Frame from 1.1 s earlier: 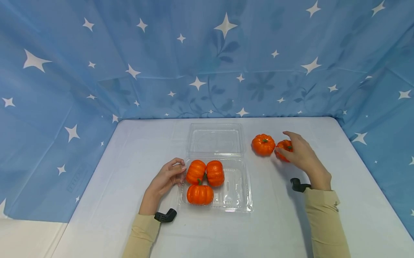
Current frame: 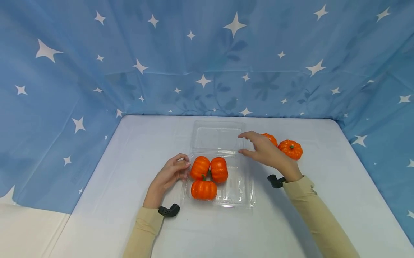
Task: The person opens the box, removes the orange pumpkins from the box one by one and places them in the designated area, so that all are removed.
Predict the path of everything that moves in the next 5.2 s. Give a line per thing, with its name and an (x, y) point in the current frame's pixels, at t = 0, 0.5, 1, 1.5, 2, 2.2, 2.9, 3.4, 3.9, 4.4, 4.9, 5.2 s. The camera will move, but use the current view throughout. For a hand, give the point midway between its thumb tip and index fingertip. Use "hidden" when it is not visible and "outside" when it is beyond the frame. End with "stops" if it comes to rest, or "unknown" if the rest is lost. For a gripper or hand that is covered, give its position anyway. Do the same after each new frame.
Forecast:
small orange pumpkin: (219, 170) (219, 170) (219, 170) (219, 172) (223, 176) (224, 177) (226, 181) (228, 180) (228, 169) (233, 158) (238, 152) (239, 152)
right hand: (243, 145) (229, 154) (218, 160) (216, 167) (221, 174) (222, 175) (229, 182) (231, 181) (231, 169) (238, 158) (243, 152) (243, 152)

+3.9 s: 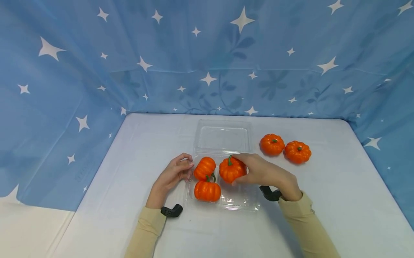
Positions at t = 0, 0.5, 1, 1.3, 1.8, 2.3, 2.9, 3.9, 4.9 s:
small orange pumpkin: (232, 171) (238, 159) (244, 153) (244, 153) (242, 155) (251, 148) (264, 146) (270, 153) (273, 156)
small orange pumpkin: (272, 145) (272, 145) (272, 145) (272, 145) (272, 145) (272, 145) hidden (274, 139) (274, 136)
right hand: (236, 171) (242, 160) (248, 154) (248, 154) (245, 155) (255, 149) (267, 145) (274, 153) (279, 157)

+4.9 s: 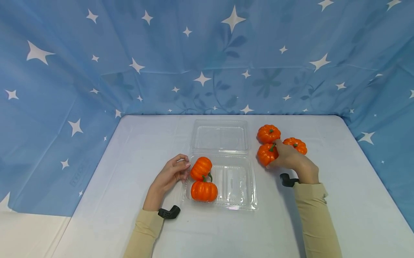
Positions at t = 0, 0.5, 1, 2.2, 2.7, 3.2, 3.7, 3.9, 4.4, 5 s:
right hand: (275, 155) (274, 155) (274, 153) (267, 147) (266, 145) (251, 138) (233, 141) (227, 143) (221, 145) (213, 151)

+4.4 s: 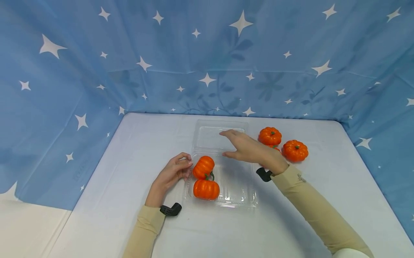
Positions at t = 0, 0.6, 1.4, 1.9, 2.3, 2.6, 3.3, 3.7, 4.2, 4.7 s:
small orange pumpkin: (204, 167) (204, 167) (204, 167) (204, 168) (204, 168) (204, 168) (208, 163) (214, 162) (225, 163) (231, 162)
right hand: (224, 145) (217, 150) (206, 156) (206, 166) (207, 168) (207, 169) (211, 164) (218, 163) (230, 162) (229, 152)

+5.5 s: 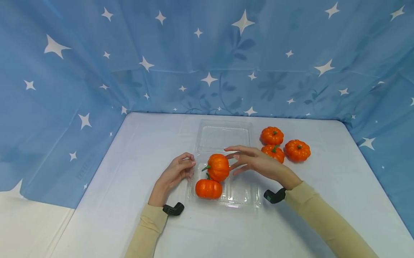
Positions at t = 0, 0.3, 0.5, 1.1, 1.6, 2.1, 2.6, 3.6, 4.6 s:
small orange pumpkin: (218, 167) (209, 168) (209, 168) (209, 168) (209, 169) (209, 169) (218, 170) (233, 166) (260, 167)
right hand: (234, 155) (223, 166) (219, 169) (225, 166) (211, 173) (209, 173) (218, 174) (233, 169) (264, 168)

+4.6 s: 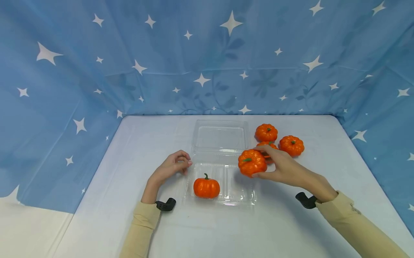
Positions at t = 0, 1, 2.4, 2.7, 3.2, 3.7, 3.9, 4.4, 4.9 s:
small orange pumpkin: (252, 163) (282, 167) (289, 165) stops
right hand: (257, 164) (288, 166) (298, 165) (302, 161) (277, 152) (233, 162) (222, 169) (210, 177) (207, 185)

